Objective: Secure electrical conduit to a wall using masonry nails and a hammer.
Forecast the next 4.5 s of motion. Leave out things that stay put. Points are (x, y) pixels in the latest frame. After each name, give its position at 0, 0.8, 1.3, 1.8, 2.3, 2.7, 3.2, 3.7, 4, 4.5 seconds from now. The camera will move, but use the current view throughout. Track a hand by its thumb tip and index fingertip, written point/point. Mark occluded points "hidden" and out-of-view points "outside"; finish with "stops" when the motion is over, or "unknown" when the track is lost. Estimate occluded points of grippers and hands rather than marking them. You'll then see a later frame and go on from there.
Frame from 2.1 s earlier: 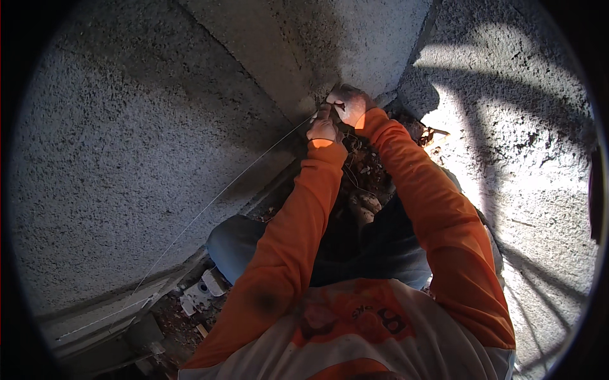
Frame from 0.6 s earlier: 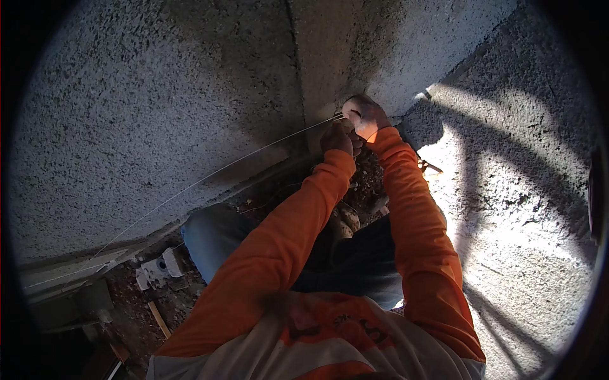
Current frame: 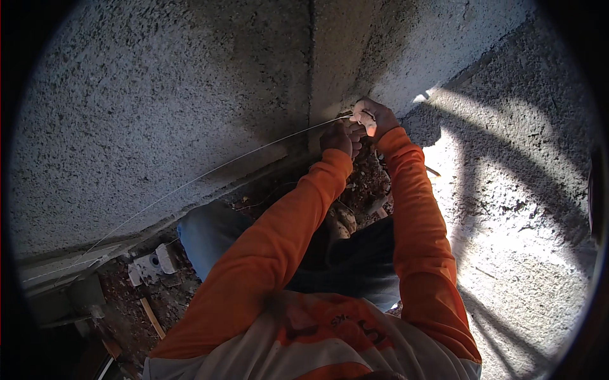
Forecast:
white string line: (219, 167) (225, 164) (227, 165) (230, 168) (236, 161) (276, 146) (255, 157) (240, 165) (247, 159) (240, 162)
masonry nail: (346, 114) (355, 116) (348, 111) (362, 107) (357, 113) (363, 111) (368, 115) stops
club hammer: hidden hidden hidden hidden hidden hidden (392, 217) (402, 187) (402, 168) (383, 147)
left hand: (338, 121)/(359, 128) (333, 126)/(342, 134) (336, 134)/(339, 134) (351, 128)/(356, 134) (359, 106)/(362, 111) (355, 104)/(360, 106) (364, 105)/(363, 107) stops
right hand: (358, 116)/(357, 115) (364, 114)/(359, 111) (351, 114)/(345, 113) (357, 113)/(357, 116) (357, 110)/(358, 118) (373, 132)/(370, 132) (383, 224)/(382, 213) (390, 192)/(392, 188) (388, 164)/(390, 154) (377, 146)/(373, 142)

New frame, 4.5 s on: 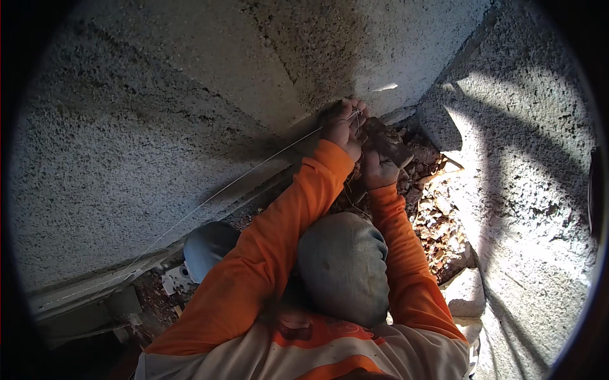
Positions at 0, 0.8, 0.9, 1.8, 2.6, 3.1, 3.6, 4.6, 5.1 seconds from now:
white string line: (224, 189) (224, 190) (224, 192) (221, 196) (203, 198) (196, 206) (229, 190) (213, 204) (186, 209)
masonry nail: (358, 111) (356, 110) (357, 110) (355, 108) (364, 97) (362, 97) (361, 107) (354, 109) (391, 98)
club hammer: (385, 147) (399, 157) (388, 149) (413, 179) hidden hidden hidden hidden hidden
left hand: (351, 101)/(353, 105) (347, 106)/(353, 101) (347, 105)/(353, 101) (354, 123)/(361, 124) (343, 144)/(348, 150) (325, 162)/(325, 159) (325, 193)/(326, 187) (266, 166)/(274, 163) (283, 156)/(292, 155)
right hand: (377, 148)/(373, 143) (371, 139)/(368, 133) (370, 139)/(367, 133) (407, 178)/(412, 173) (367, 105)/(356, 112) (368, 113)/(365, 102) (355, 118)/(355, 115) (374, 102)/(368, 105) (402, 103)/(398, 109)

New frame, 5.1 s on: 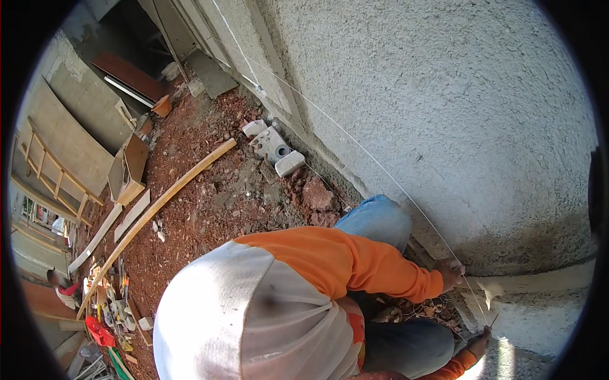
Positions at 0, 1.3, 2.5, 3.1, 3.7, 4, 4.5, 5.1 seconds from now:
white string line: (381, 166) (398, 171) (457, 245) (463, 253) (456, 240) (462, 250) (472, 262) (468, 257)
masonry nail: (494, 320) (514, 321) (504, 314) stops
club hammer: hidden hidden hidden (452, 368) (452, 368) (418, 357) (414, 355) (470, 368)
left hand: (461, 267)/(461, 272) (465, 326)/(460, 330) (505, 314)/(501, 318) (503, 310)/(501, 312) (505, 312)/(503, 313) (505, 312)/(504, 314) (507, 310)/(505, 313) (506, 315)/(505, 314)
right hand: (491, 328)/(486, 326) (512, 327)/(508, 325) (500, 324)/(495, 321) (495, 334)/(496, 332) (482, 339)/(485, 342) (418, 350)/(416, 360) (409, 346)/(404, 357) (453, 353)/(455, 354)

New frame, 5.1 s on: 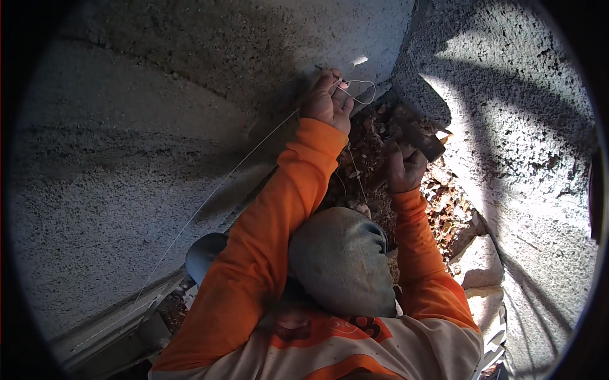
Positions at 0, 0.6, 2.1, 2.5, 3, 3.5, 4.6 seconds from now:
white string line: (219, 186) (219, 184) (218, 192) (210, 213) (224, 213) stops
club hammer: (416, 136) (372, 112) (380, 106) (395, 154) hidden hidden hidden
left hand: (330, 73)/(331, 73) (326, 72)/(332, 74) (326, 67)/(335, 69) (340, 81)/(328, 82) (327, 189)/(315, 175) (240, 296)/(242, 283) (209, 303)/(208, 293)
right hand: (392, 149)/(398, 143) (362, 120)/(360, 109) (360, 107)/(359, 107) (343, 133)/(346, 134) (250, 200)/(250, 195) (196, 224)/(195, 217) (282, 274)/(287, 263)

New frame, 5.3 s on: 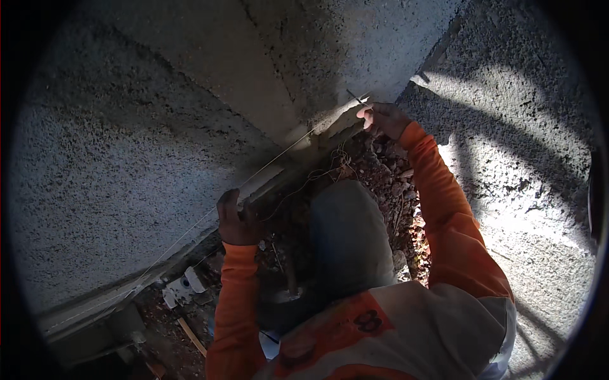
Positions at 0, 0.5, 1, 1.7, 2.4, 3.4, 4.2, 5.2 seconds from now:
white string line: (262, 169) (231, 162) (247, 161) (256, 164) (241, 161) (232, 171) stops
left hand: (249, 204)/(238, 191) (274, 198)/(268, 187) (360, 131)/(360, 124) (349, 134)/(349, 131) (304, 154)/(307, 147) (352, 97)/(358, 105) (359, 99)/(360, 102) (328, 135)/(330, 137)
right hand: (370, 109)/(366, 109) (403, 75)/(400, 75) (400, 72)/(401, 76) (401, 74)/(403, 78) (327, 133)/(325, 129) (339, 137)/(343, 136) (369, 81)/(365, 82) (346, 110)/(347, 106)

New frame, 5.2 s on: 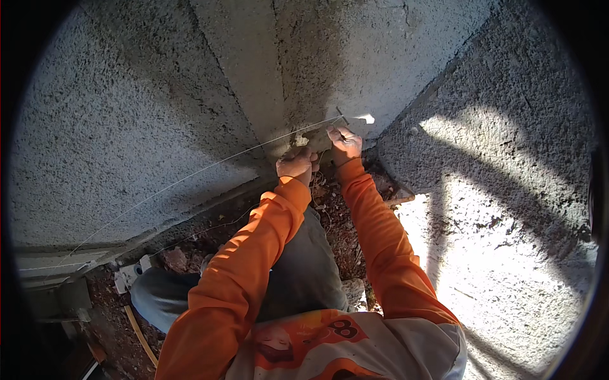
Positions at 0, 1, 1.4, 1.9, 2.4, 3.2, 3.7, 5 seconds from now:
left hand: (310, 147)/(311, 149) (344, 115)/(347, 116) (346, 112)/(351, 121) (347, 114)/(349, 121) (342, 119)/(344, 124) (339, 135)/(336, 138) (344, 147)/(346, 146) (343, 115)/(342, 119)
right hand: (332, 128)/(333, 124) (360, 140)/(348, 137) (355, 160)/(349, 160) (334, 159)/(331, 157) (336, 165)/(335, 168) (352, 125)/(352, 128) (345, 130)/(347, 130) (372, 124)/(373, 127)

